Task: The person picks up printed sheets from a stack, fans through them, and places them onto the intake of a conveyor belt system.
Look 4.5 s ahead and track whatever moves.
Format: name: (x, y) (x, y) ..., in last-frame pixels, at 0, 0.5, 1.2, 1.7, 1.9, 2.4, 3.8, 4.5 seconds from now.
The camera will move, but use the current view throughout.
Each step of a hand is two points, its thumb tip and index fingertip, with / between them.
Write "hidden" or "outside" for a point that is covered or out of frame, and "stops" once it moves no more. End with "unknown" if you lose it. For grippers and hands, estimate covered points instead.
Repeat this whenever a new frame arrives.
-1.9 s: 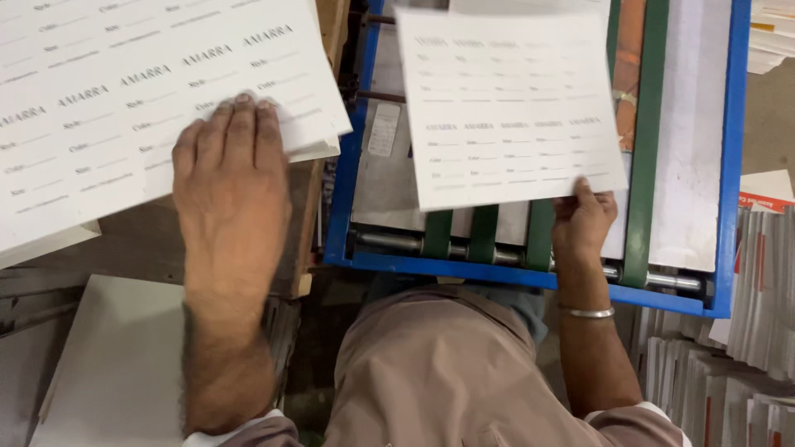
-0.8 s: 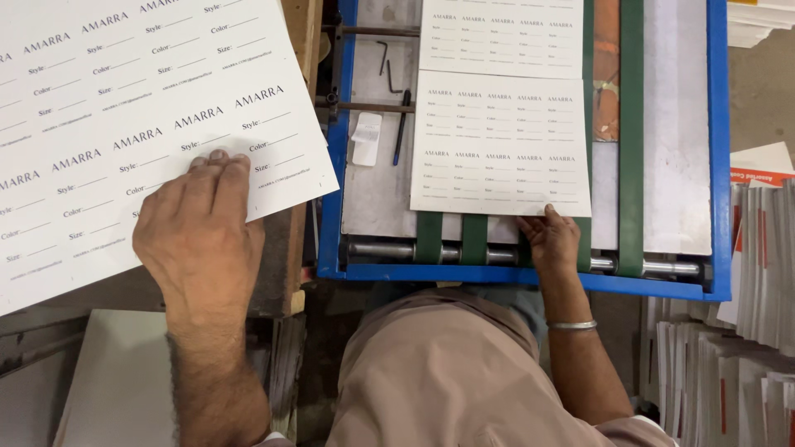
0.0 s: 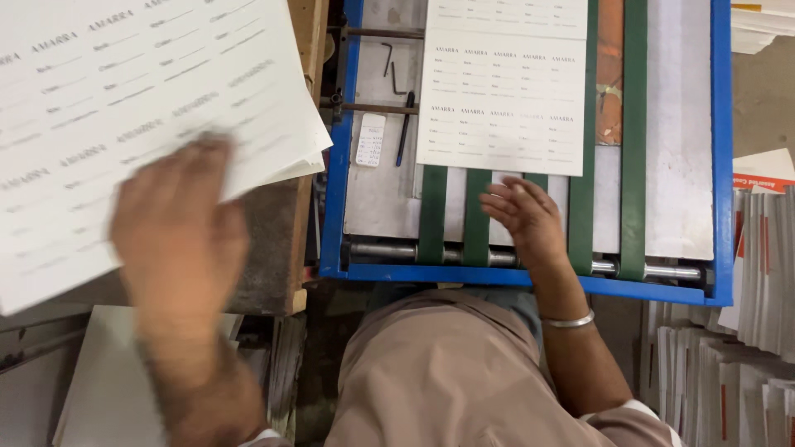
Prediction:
white AMARRA label sheet: (137, 130) (386, 148) (506, 168) (504, 137) (507, 122) (507, 122) (507, 122) hidden
white AMARRA label sheet: hidden (111, 124) (160, 108) (158, 122) (154, 123) (310, 129) (503, 164) (493, 59)
white AMARRA label sheet: hidden hidden hidden hidden hidden (65, 145) (162, 111) (286, 117)
left hand: (224, 193)/(223, 134) (349, 217)/(315, 161) (255, 185)/(239, 144) (249, 175)/(243, 152) (252, 208)/(240, 161) (415, 238)/(411, 185) (232, 164)/(234, 140) (383, 201)/(377, 145)
right hand: (518, 186)/(504, 179) (522, 174)/(518, 166) (561, 238)/(559, 232) (551, 206)/(542, 204) (551, 210)/(542, 207) (466, 216)/(452, 189) (557, 225)/(555, 219) (479, 214)/(463, 188)

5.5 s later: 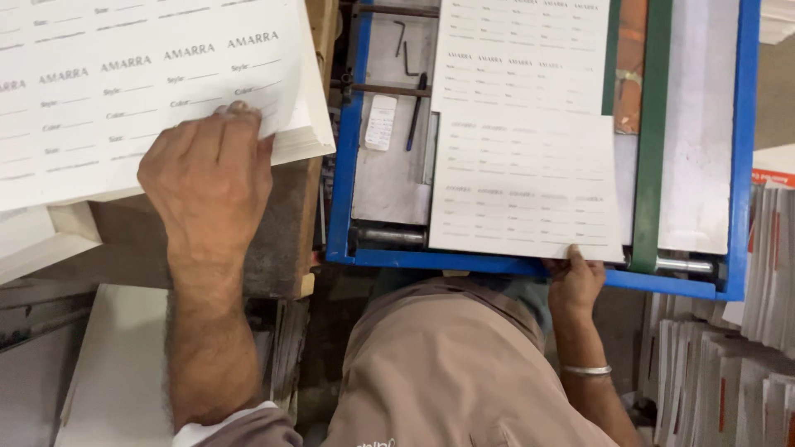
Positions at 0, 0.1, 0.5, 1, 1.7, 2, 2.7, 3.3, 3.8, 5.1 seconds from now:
white AMARRA label sheet: (527, 186) (519, 188) (512, 165) (513, 138) (527, 48) (527, 48) (527, 48) (527, 48) (527, 48) hidden
white AMARRA label sheet: (137, 68) (148, 65) (166, 71) (167, 78) (299, 126) (442, 140) (511, 213) (530, 136) outside outside
white AMARRA label sheet: hidden hidden hidden hidden (56, 98) (56, 98) (56, 98) (169, 39) (161, 32) (539, 132)
left hand: (255, 120)/(245, 129) (250, 124)/(247, 132) (251, 135)/(235, 108) (239, 141)/(238, 128) (426, 232)/(420, 182) (514, 354)/(531, 312) (445, 327)/(424, 277) (241, 138)/(236, 104) (242, 143)/(233, 112) (258, 123)/(226, 79)
right hand: (575, 244)/(573, 237) (566, 253)/(564, 243) (560, 227)/(554, 225) (568, 217)/(557, 214) (455, 228)/(442, 186) (562, 189)/(563, 176) (571, 259)/(568, 250) (552, 197)/(542, 195) (552, 187)/(538, 187) (588, 194)/(589, 183)

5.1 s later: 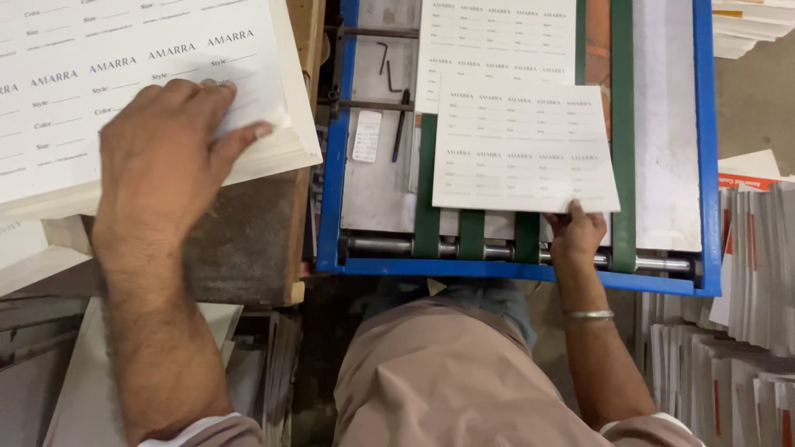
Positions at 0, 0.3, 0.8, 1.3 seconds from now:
white AMARRA label sheet: (524, 143) (499, 181) (500, 146) (495, 111)
white AMARRA label sheet: (124, 62) (147, 89) (148, 98) (141, 98)
left hand: (251, 148)/(220, 107) (259, 142)/(245, 121) (240, 168)/(233, 143) (230, 174)/(225, 147)
right hand: (575, 201)/(576, 190) (551, 242)/(546, 237) (542, 202)/(533, 201) (547, 192)/(536, 190)

